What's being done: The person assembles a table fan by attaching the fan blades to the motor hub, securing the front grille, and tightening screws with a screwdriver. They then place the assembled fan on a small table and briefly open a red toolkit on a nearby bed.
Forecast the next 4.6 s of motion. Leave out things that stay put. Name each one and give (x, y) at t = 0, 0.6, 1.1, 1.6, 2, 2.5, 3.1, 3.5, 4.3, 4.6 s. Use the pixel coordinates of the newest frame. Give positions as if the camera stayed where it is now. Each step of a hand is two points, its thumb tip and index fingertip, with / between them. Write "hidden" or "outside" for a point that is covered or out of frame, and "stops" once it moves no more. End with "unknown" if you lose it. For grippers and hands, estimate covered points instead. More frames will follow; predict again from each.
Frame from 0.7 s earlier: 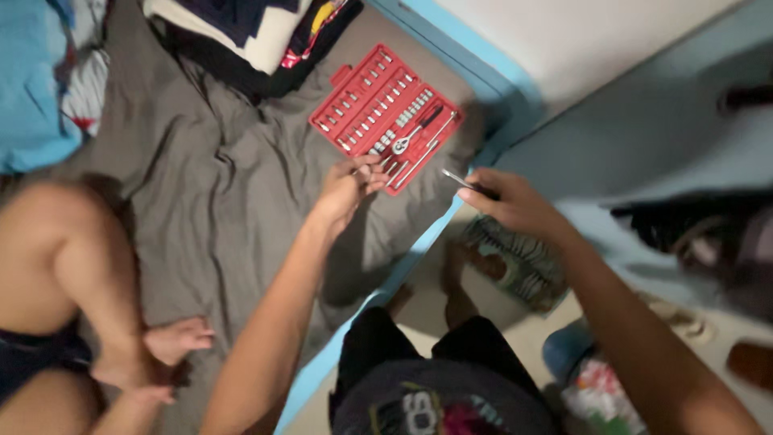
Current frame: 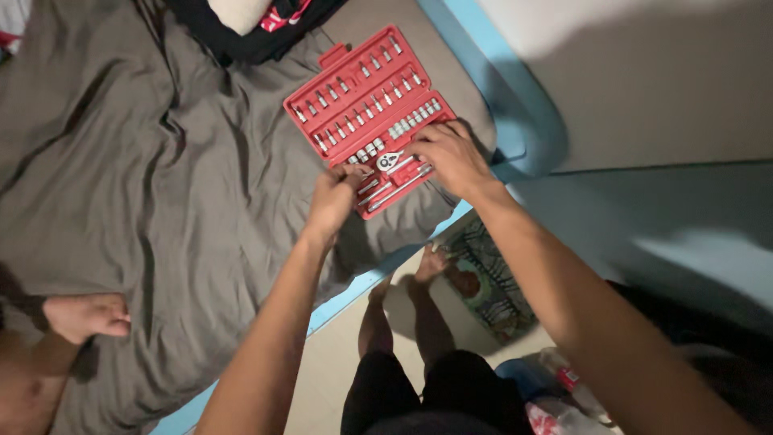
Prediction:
small screwdriver bit socket: hidden hidden hidden hidden hidden hidden (359, 90) (352, 74) stops
small chrome socket: hidden hidden hidden hidden hidden hidden (351, 100) (337, 102) (330, 127) (355, 124)
left hand: (359, 174)/(369, 172) (384, 176)/(391, 171) (385, 170)/(389, 171) (391, 175)/(393, 172) (390, 176)/(393, 173) (388, 156)/(398, 148) (356, 96)/(359, 78) (335, 93)/(346, 95) (332, 122)/(340, 125) (361, 126)/(351, 106)
right hand: (426, 163)/(409, 150) (428, 155)/(413, 148) (419, 147)/(416, 141) (435, 157)/(416, 146) (434, 154)/(421, 147) (425, 135)/(426, 129) (357, 94)/(356, 80) (353, 73)/(353, 67) (354, 78)/(366, 70) (358, 62)/(375, 69)

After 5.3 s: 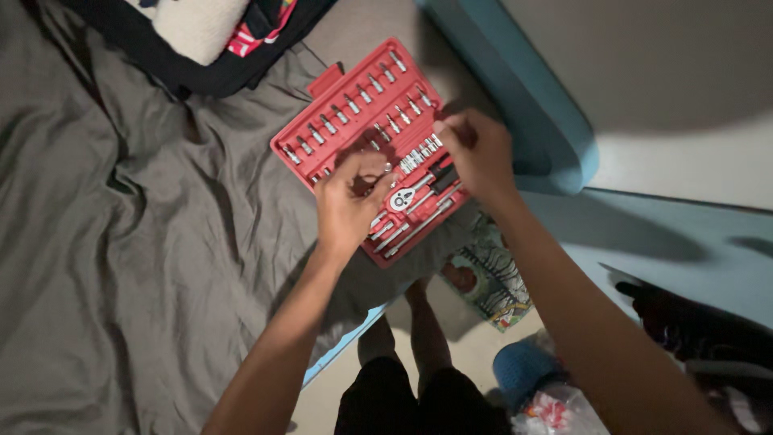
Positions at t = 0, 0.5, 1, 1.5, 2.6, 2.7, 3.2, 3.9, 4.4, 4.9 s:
red plastic toolkit case: (372, 152) (372, 152) (372, 152) (391, 156) (429, 196) (426, 195) (418, 199) (418, 199) hidden hidden
left hand: (392, 175)/(380, 160) (404, 178)/(398, 170) (402, 180)/(394, 173) (326, 109)/(318, 82) (438, 232)/(425, 156) (435, 230)/(423, 153) (435, 236)/(414, 161) outside outside outside
right hand: (439, 127)/(443, 134) (468, 157)/(470, 160) (471, 168)/(472, 171) (475, 217)/(478, 210) (547, 298)/(540, 286) (556, 315)/(548, 303) (612, 351)/(600, 330) outside outside outside

